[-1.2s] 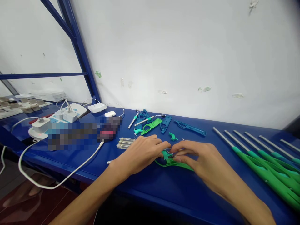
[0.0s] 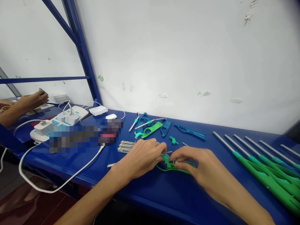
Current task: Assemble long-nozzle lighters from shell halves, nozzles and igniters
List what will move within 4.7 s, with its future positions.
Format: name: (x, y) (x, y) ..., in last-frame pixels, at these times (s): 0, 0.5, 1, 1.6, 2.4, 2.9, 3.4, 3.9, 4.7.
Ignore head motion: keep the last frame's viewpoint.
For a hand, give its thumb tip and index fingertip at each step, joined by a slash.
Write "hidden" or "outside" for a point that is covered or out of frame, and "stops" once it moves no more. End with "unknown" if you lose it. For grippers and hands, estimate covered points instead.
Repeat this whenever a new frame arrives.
left hand: (161, 156)/(161, 155) (161, 157)/(160, 155) (161, 158)/(164, 153) (163, 156)/(166, 158) (163, 159)/(166, 162) (162, 160)/(162, 163) (160, 158)/(165, 165) (157, 156)/(164, 164) (159, 157)/(164, 163)
right hand: (175, 162)/(170, 164) (173, 163)/(167, 159) (174, 163)/(165, 156) (176, 163)/(172, 161) (177, 163)/(172, 166) (176, 167)/(170, 166) (177, 165)/(173, 166) stops

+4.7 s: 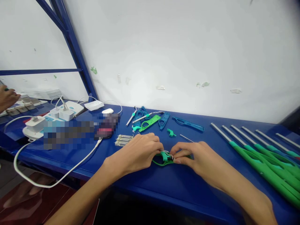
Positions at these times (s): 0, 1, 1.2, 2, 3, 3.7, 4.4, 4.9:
left hand: (156, 150)/(161, 155) (158, 153)/(161, 157) (159, 155)/(163, 154) (164, 160)/(162, 160) (164, 168)/(164, 159) (167, 164)/(172, 144) (139, 153)/(141, 156) (140, 152)/(143, 159)
right hand: (174, 157)/(171, 160) (174, 156)/(168, 162) (175, 157)/(169, 162) (174, 158)/(164, 156) (176, 158)/(177, 168) (173, 156)/(177, 166) (167, 163)/(164, 158) (169, 164)/(160, 158)

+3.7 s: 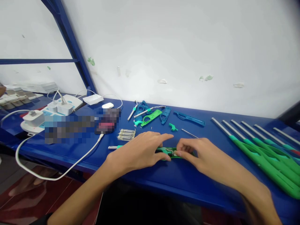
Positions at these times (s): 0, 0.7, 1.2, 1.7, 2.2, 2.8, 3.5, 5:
left hand: (170, 157)/(174, 138) (142, 146)/(144, 150) (143, 146)/(146, 152) (141, 146)/(145, 149) (140, 146)/(144, 151) (137, 145)/(143, 151) (138, 145)/(142, 150) (142, 147)/(160, 148)
right hand: (176, 149)/(180, 159) (170, 156)/(167, 151) (171, 157)/(162, 151) (170, 156)/(163, 149) (170, 157)/(163, 150) (170, 149)/(167, 153) (172, 143)/(173, 151) (173, 148)/(171, 152)

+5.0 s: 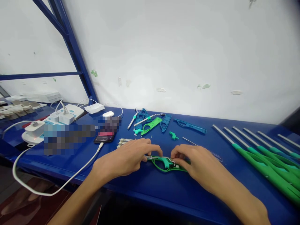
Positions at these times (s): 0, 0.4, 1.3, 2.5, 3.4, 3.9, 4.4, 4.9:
left hand: (142, 158)/(161, 159) (141, 157)/(164, 157) (142, 158)/(163, 160) (138, 161)/(171, 161) (136, 162)/(172, 161) (140, 162)/(171, 160) (146, 160)/(157, 162) (146, 160)/(159, 162)

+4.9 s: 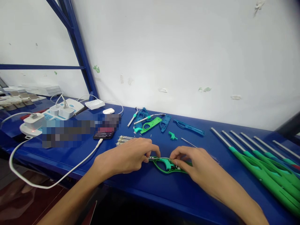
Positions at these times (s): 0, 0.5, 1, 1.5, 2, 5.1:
half-assembled green lighter with long nozzle: (167, 166) (168, 165) (167, 166) (167, 166) (167, 166) (171, 160)
left hand: (144, 158)/(157, 161) (145, 158)/(157, 161) (146, 158)/(158, 162) (145, 157)/(157, 161) (145, 159)/(155, 164) (152, 148)/(155, 151)

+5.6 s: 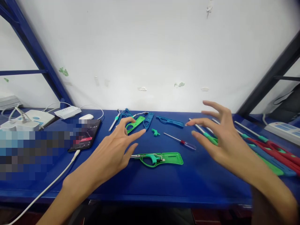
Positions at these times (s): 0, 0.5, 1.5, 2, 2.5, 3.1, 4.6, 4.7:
half-assembled green lighter with long nozzle: (153, 159) (153, 159) (151, 159) (151, 162) (152, 160) (144, 160) stops
small teal plastic lighter part: (155, 133) (155, 133) (155, 122) (169, 135) (167, 134) (168, 133) (169, 132) (170, 132)
left hand: (134, 143)/(145, 133) (144, 155)/(150, 151) (151, 175)/(151, 154) (153, 174)/(151, 151) (152, 174)/(155, 149) unknown
right hand: (195, 132)/(187, 126) (170, 138)/(164, 130) (153, 127)/(156, 124) (168, 134)/(173, 127) (165, 136)/(168, 131) (168, 135)/(169, 130) stops

